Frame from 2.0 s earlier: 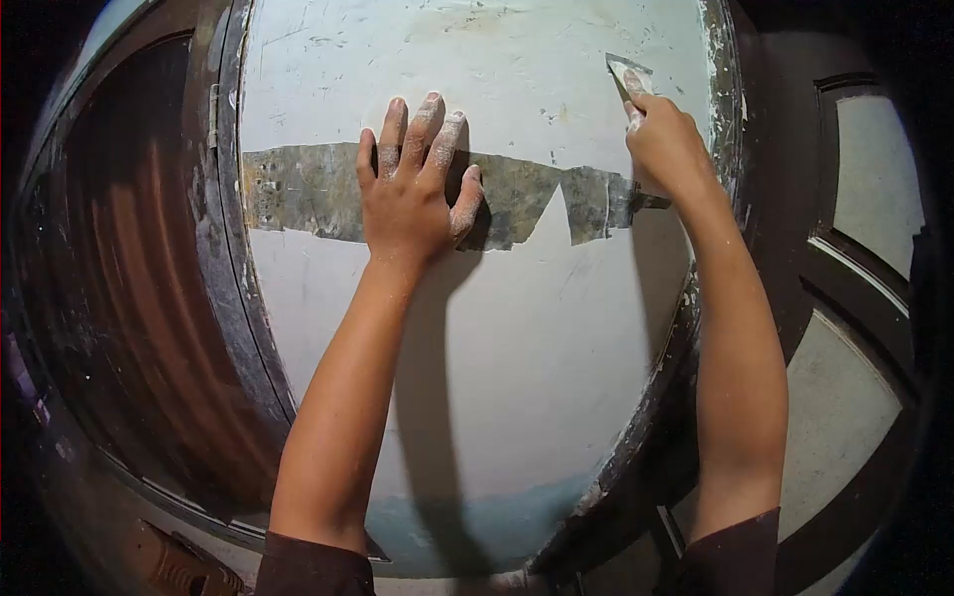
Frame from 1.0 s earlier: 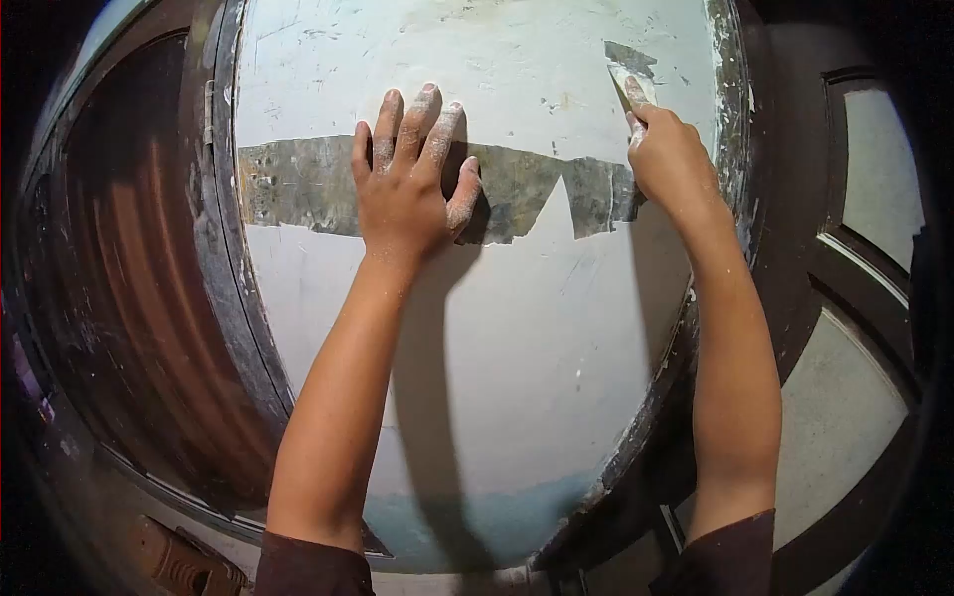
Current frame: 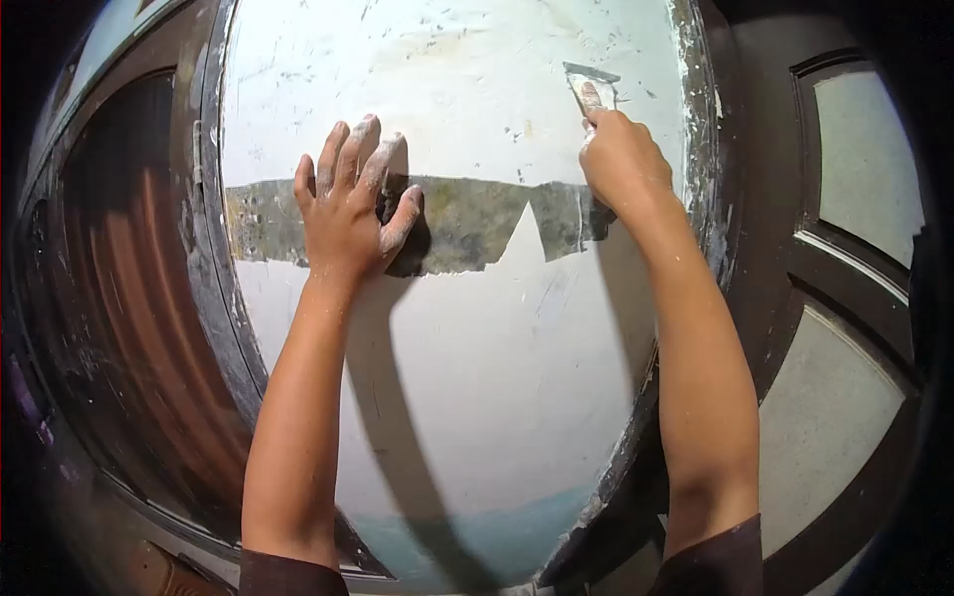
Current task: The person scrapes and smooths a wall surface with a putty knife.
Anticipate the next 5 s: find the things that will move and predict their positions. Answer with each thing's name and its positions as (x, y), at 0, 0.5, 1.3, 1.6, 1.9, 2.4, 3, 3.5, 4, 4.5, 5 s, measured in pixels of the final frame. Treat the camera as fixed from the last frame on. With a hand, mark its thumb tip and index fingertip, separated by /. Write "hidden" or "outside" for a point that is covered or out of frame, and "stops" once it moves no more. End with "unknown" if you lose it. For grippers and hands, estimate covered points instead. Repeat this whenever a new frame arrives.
metal putty knife: (592, 97) (589, 96) (591, 101) (591, 115) (592, 115) (592, 115) (600, 113) (598, 116) (602, 125) stops
right hand: (600, 132)/(592, 127) (597, 129)/(590, 119) (595, 139)/(589, 121) (600, 161)/(593, 137) (598, 163)/(590, 140) (597, 159)/(590, 142) (608, 151)/(600, 135) (606, 157)/(598, 140) (613, 168)/(604, 148) stops

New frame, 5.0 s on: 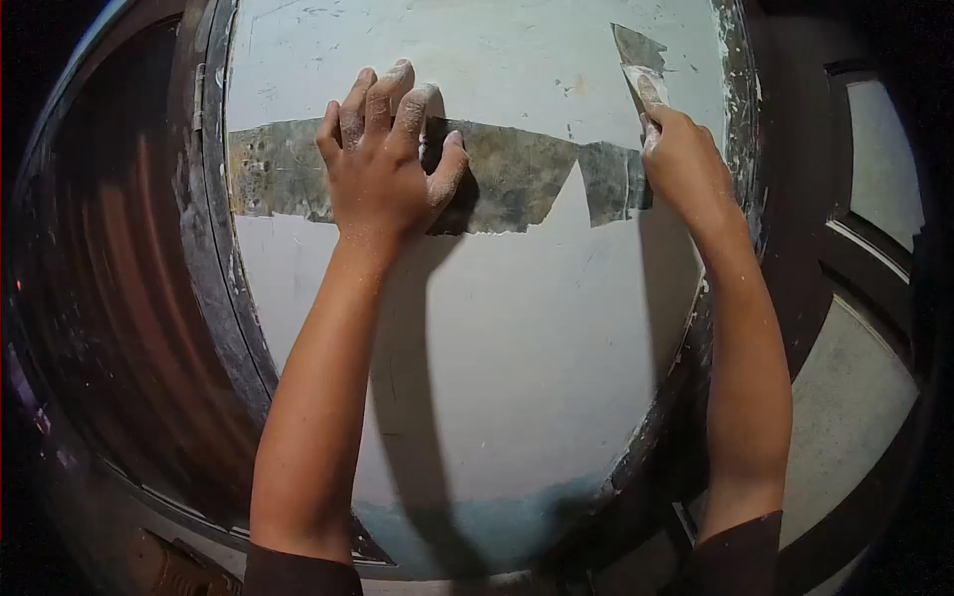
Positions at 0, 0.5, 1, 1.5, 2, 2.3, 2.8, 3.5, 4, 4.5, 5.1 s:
metal putty knife: (645, 89) (640, 69) (635, 53) (634, 61) (633, 69) (632, 56) (631, 59) (640, 95) (640, 94) (647, 98) (649, 101)
right hand: (658, 137)/(647, 116) (649, 112)/(640, 96) (645, 92)/(632, 76) (648, 101)/(638, 85) (656, 118)/(641, 97) (647, 95)/(640, 84) (647, 103)/(633, 88) (659, 147)/(646, 128) (655, 145)/(640, 130) (667, 151)/(649, 127) (666, 151)/(648, 130)

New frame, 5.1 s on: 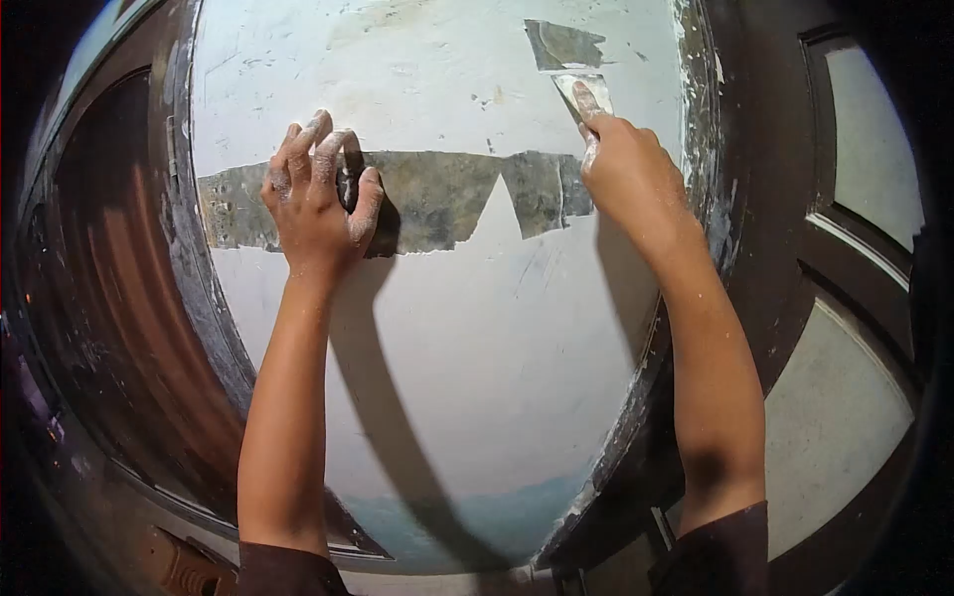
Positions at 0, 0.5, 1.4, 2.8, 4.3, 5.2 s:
metal putty knife: (583, 100) (583, 97) (588, 90) (612, 71) (624, 71) (618, 61)
right hand: (603, 152)/(588, 130) (599, 148)/(583, 125) (607, 136)/(596, 115) (620, 103)/(617, 88) (629, 105)/(628, 90) (616, 91)/(617, 84)

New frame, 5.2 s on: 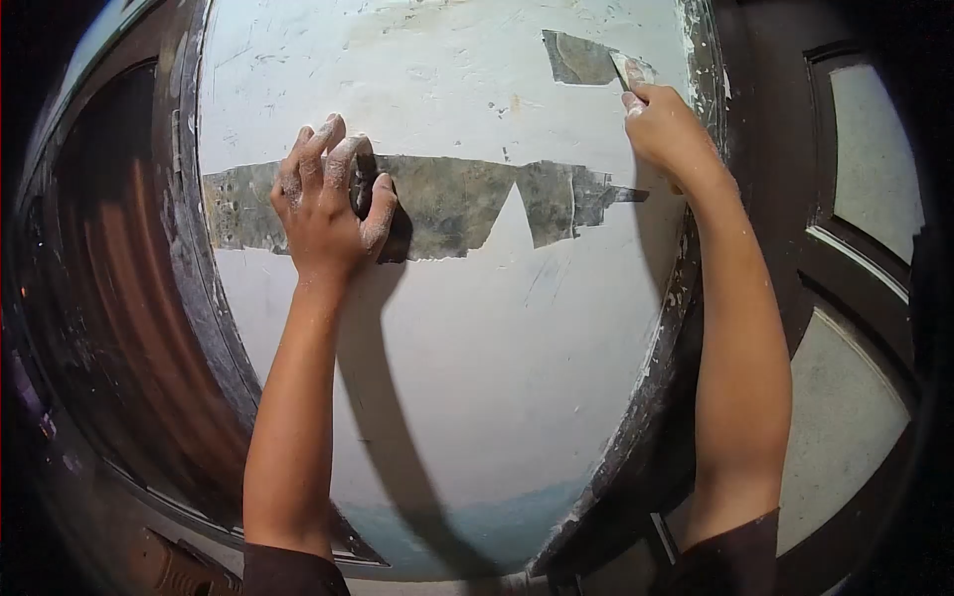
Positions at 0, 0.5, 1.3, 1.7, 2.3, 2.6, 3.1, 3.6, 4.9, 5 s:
metal putty knife: (630, 74) (638, 84) (634, 70) (632, 66) (640, 67) (640, 66) (641, 78) (645, 76) (660, 74) (658, 88)
right hand: (628, 104)/(628, 97) (648, 108)/(649, 98) (635, 94)/(636, 89) (631, 90)/(632, 81) (641, 90)/(643, 86) (641, 85)/(642, 79) (643, 100)/(643, 91) (644, 96)/(647, 92) (656, 94)/(660, 89) (657, 107)/(661, 96)

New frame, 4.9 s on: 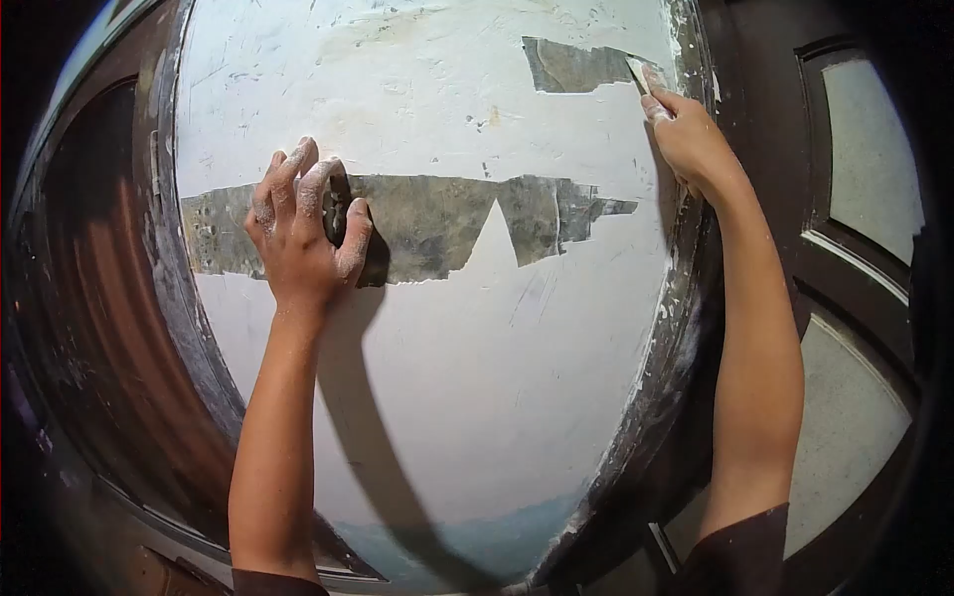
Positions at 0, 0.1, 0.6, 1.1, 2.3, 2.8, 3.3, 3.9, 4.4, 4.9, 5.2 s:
metal putty knife: (647, 79) (645, 94) (648, 102) (652, 85) (653, 86) (647, 74) (635, 67) (629, 66) (618, 63) (610, 62) (606, 62)
right hand: (643, 100)/(646, 95) (644, 113)/(648, 102) (644, 125)/(647, 111) (647, 106)/(651, 101) (652, 106)/(656, 96) (646, 92)/(645, 85) (637, 99)/(641, 98) (628, 85)/(631, 72) (620, 90)/(621, 82) (611, 84)/(616, 71) (605, 90)/(615, 82)

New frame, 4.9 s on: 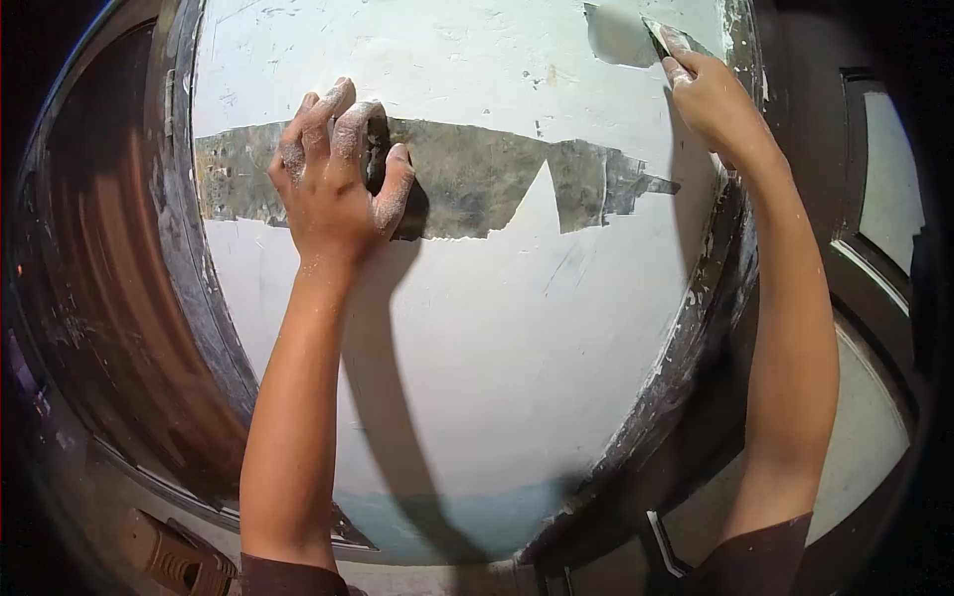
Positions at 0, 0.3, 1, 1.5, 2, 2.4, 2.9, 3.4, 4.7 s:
metal putty knife: (666, 43) (663, 43) (650, 37) (643, 35) (631, 31) (624, 34) (617, 35) stops
right hand: (667, 64)/(670, 53) (662, 69)/(668, 63) (652, 71)/(651, 74) (642, 61)/(641, 55) (638, 59)/(634, 54) (626, 55)/(623, 46) (628, 64)/(620, 53) (620, 70)/(620, 61) (616, 70)/(616, 64)

